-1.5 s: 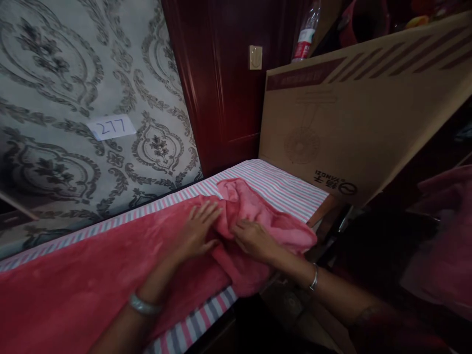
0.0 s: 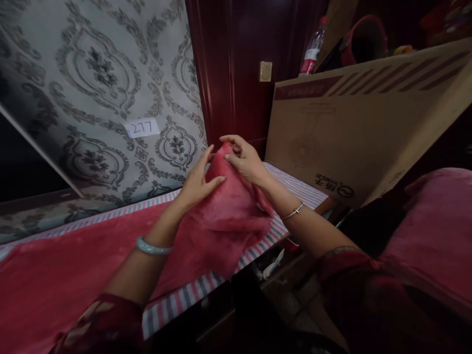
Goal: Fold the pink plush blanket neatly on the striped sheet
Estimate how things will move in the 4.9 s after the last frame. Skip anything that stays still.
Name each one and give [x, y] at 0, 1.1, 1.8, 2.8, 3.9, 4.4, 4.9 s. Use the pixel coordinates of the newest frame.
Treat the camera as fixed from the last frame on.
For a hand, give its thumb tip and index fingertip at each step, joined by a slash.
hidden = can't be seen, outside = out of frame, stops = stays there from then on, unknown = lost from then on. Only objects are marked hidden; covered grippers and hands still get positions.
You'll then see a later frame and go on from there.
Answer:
pink plush blanket: [173, 246] [138, 254] [161, 247] [246, 209] [217, 225] [227, 222] [243, 216]
left hand: [224, 179]/[217, 151] [173, 216]/[171, 213] [172, 201]/[169, 198] [269, 135]/[270, 137] [225, 184]/[223, 188] [237, 176]/[233, 184] [267, 171]/[264, 174]
right hand: [221, 155]/[219, 141] [250, 208]/[251, 210] [251, 191]/[247, 192] [335, 169]/[336, 167] [332, 197]/[332, 192] [328, 195]/[329, 191] [323, 193]/[326, 191]

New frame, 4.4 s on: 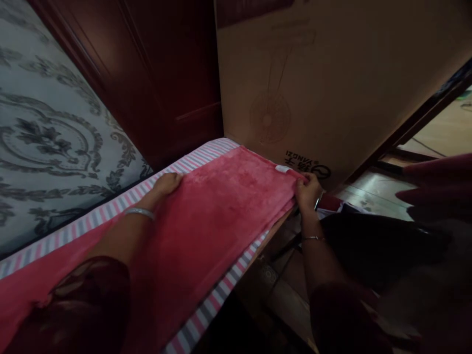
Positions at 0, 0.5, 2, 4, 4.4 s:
pink plush blanket: [173, 251] [201, 228] [215, 215] [75, 336] [84, 328]
left hand: [183, 173]/[181, 185] [225, 155]/[222, 161] [225, 145]/[229, 145] outside outside
right hand: [300, 180]/[300, 174] [294, 179]/[296, 173] [291, 173]/[289, 165] [270, 181]/[268, 169] [202, 191]/[198, 183]

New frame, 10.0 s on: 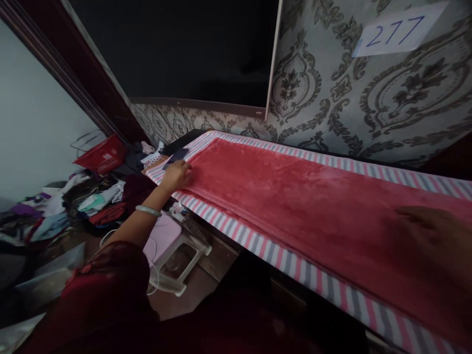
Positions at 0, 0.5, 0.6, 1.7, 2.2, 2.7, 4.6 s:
pink plush blanket: [324, 211] [351, 220] [355, 221] [324, 195] [338, 200] [360, 206] [349, 205]
left hand: [192, 176]/[192, 172] [203, 195]/[209, 194] [202, 197]/[206, 196] [256, 216]/[277, 214] unknown
right hand: [385, 225]/[378, 217] [318, 251]/[309, 246] [316, 254]/[307, 247] outside/[465, 287] outside unknown

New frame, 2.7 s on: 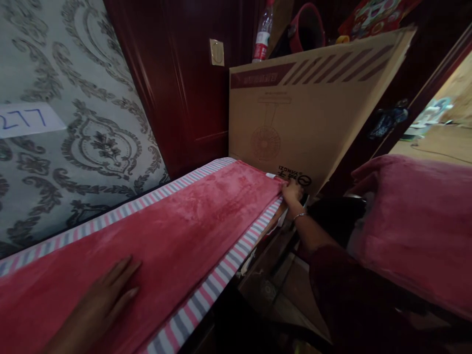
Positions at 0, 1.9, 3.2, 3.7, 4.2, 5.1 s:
pink plush blanket: [151, 254] [157, 250] [164, 255] [160, 250] [157, 246] [155, 241]
left hand: [129, 286]/[140, 264] [109, 229]/[110, 233] unknown
right hand: [284, 184]/[287, 182] [240, 165]/[243, 168] [242, 167]/[248, 170] [261, 175]/[271, 179] [273, 176]/[276, 175] [280, 186]/[279, 182]

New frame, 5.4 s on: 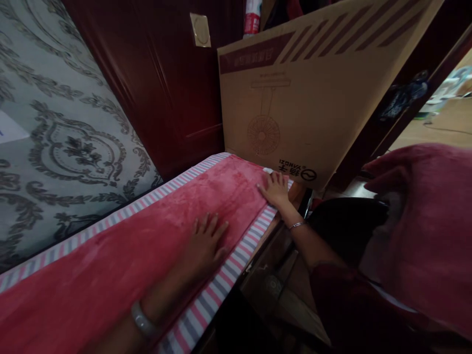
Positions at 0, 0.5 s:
pink plush blanket: [133, 261] [95, 300]
left hand: [225, 245]/[227, 226] [218, 255]/[219, 234]
right hand: [260, 185]/[267, 175] [250, 192]/[256, 182]

